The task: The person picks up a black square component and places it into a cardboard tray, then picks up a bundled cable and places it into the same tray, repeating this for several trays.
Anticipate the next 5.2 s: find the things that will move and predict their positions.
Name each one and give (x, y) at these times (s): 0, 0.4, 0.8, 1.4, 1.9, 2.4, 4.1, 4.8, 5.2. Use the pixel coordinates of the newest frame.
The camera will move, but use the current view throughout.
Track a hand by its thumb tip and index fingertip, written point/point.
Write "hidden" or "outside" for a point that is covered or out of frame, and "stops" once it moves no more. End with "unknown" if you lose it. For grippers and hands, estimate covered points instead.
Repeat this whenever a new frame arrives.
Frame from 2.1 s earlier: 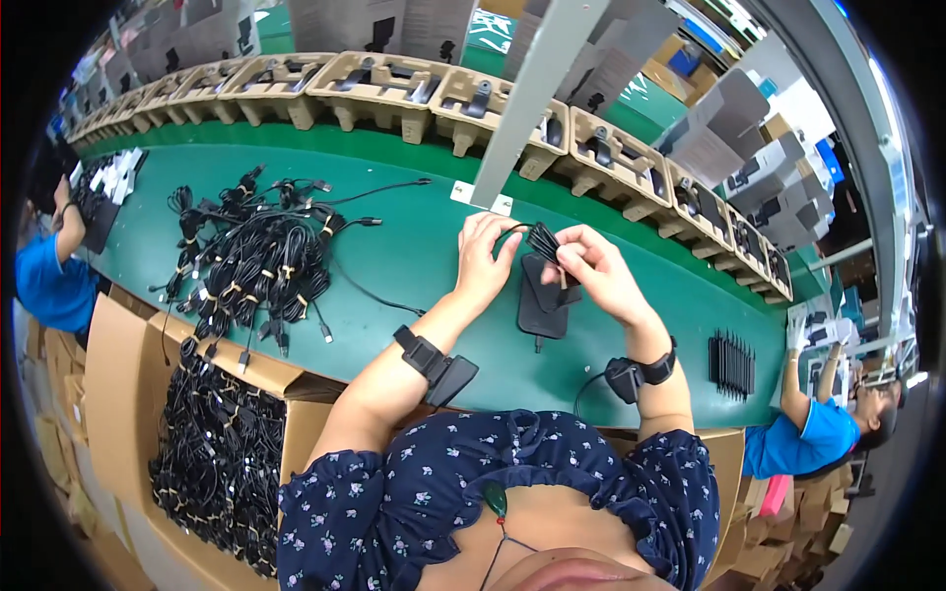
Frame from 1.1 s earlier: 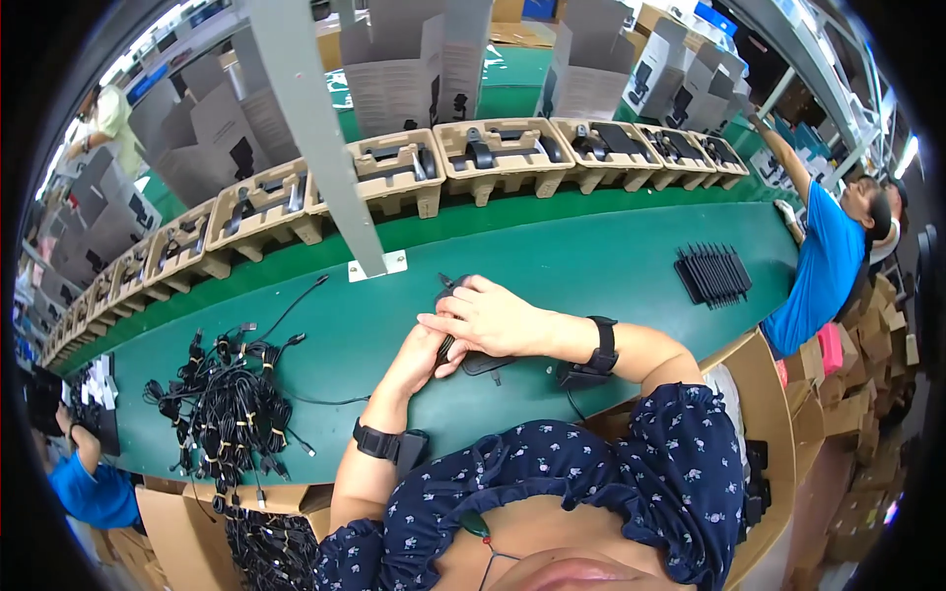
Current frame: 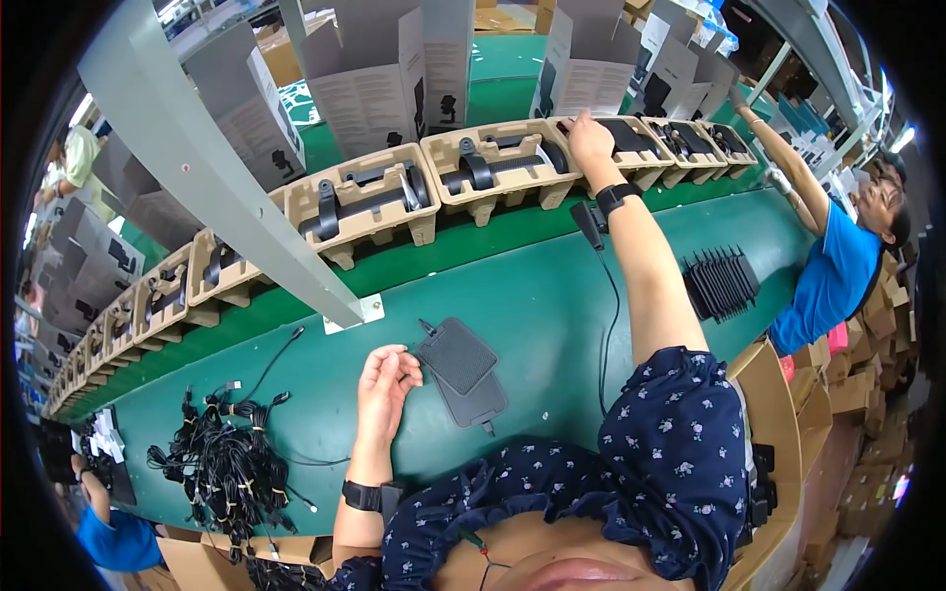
bundled black cable: (566, 127) (567, 127) (568, 129) (580, 167) (580, 167) hidden hidden hidden hidden
black square pad with stem: (455, 355) (455, 355) (455, 355) (455, 355) (419, 356) (563, 142) hidden hidden hidden
bundled black cable: hidden hidden hidden hidden hidden hidden hidden (268, 467) (404, 350)
left hand: (395, 356)/(405, 350) (393, 361)/(399, 353) (392, 365)/(396, 355) (389, 353)/(395, 344) (392, 352)/(398, 343) (391, 356)/(397, 347) (409, 330)/(413, 319) (441, 318)/(441, 314) (439, 350)/(440, 343)
right hand: (570, 121)/(583, 124) (567, 134)/(577, 131) (574, 137)/(582, 128) (491, 264)/(483, 231) (460, 361)/(437, 344) (586, 107)/(581, 99) (245, 410)/(222, 415) (287, 454)/(282, 442) (351, 334)/(354, 333)

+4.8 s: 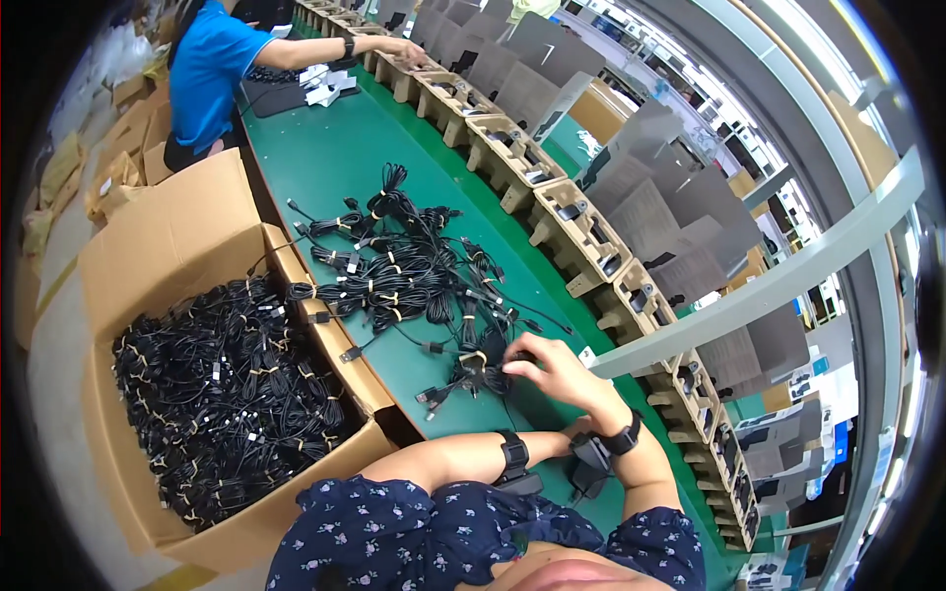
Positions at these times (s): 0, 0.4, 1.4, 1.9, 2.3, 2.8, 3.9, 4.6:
black square pad with stem: (594, 469) (594, 469) (594, 469) (594, 469) (594, 469) (594, 469) (594, 469) (611, 414)
bundled black cable: (503, 359) (621, 434) (613, 437) (726, 437) (728, 431) (718, 417) (732, 435) (732, 435)
left hand: (611, 436)/(611, 434) (617, 453)/(617, 449) (605, 440)/(612, 435) (587, 436)/(595, 432) (581, 426)/(586, 423) (573, 420)/(578, 418) (571, 399)/(576, 398) (566, 398)/(572, 383)
right hand: (510, 370)/(514, 360) (628, 396)/(624, 396) (608, 446)/(617, 424) (724, 436)/(730, 436) (732, 435)/(732, 436) (716, 410)/(726, 418) (697, 413)/(708, 404) (588, 433)/(614, 412)

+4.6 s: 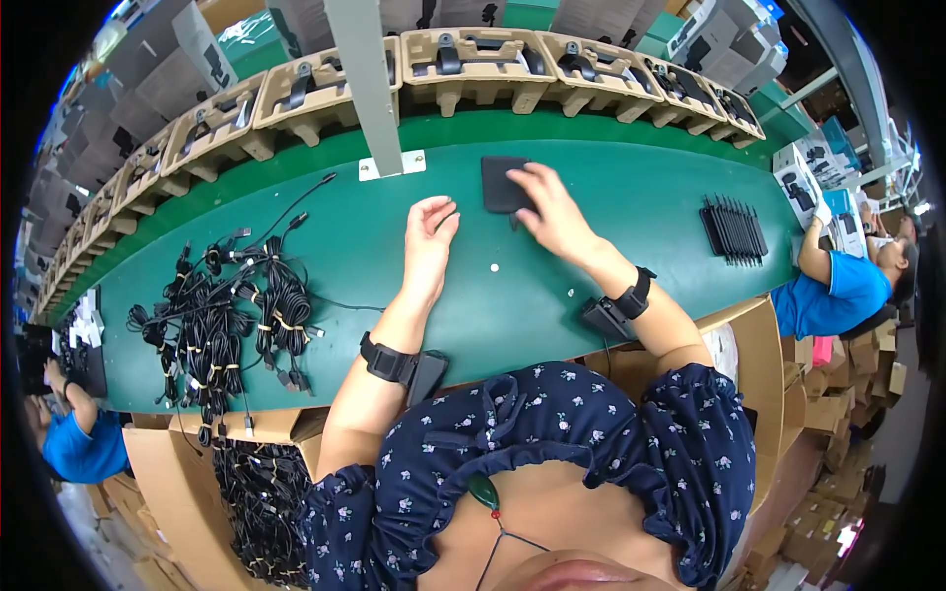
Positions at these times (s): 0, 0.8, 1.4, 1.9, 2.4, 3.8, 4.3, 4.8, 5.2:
black square pad with stem: (506, 183) (481, 189) (629, 62) (630, 68) hidden (652, 73) stops
bundled black cable: hidden hidden hidden hidden hidden (467, 206) (620, 62) (624, 64) (614, 58)
left hand: (456, 218)/(447, 199) (449, 216)/(459, 215) (445, 225)/(455, 223) (454, 221)/(465, 218) (467, 208)/(473, 202) (447, 202)/(452, 195) (460, 223)/(465, 211) (450, 225)/(456, 213) (449, 224)/(455, 212)
right hand: (520, 216)/(515, 173) (475, 173)/(488, 140) (653, 47)/(659, 45) (643, 70)/(648, 61) (324, 236)/(286, 251) (464, 211)/(458, 189) (612, 55)/(615, 56) (618, 54)/(628, 56) (606, 49)/(618, 51)

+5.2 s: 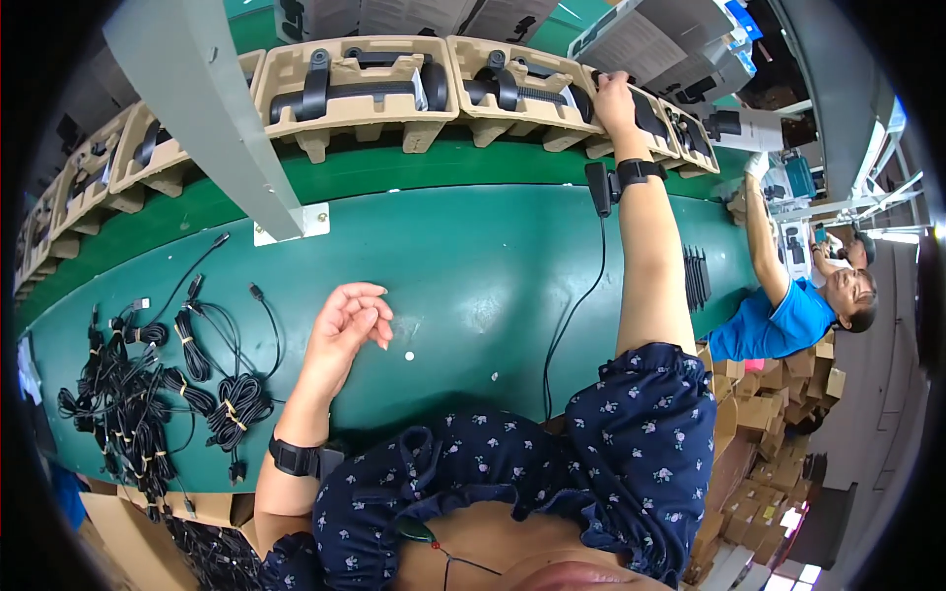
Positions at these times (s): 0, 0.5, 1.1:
bundled black cable: (600, 78) (601, 89) (601, 101)
left hand: (374, 311)/(381, 293) (372, 311)/(379, 292) (342, 302)/(348, 277)
right hand: (597, 73)/(610, 77) (599, 86)/(601, 85) (680, 254)/(692, 253)

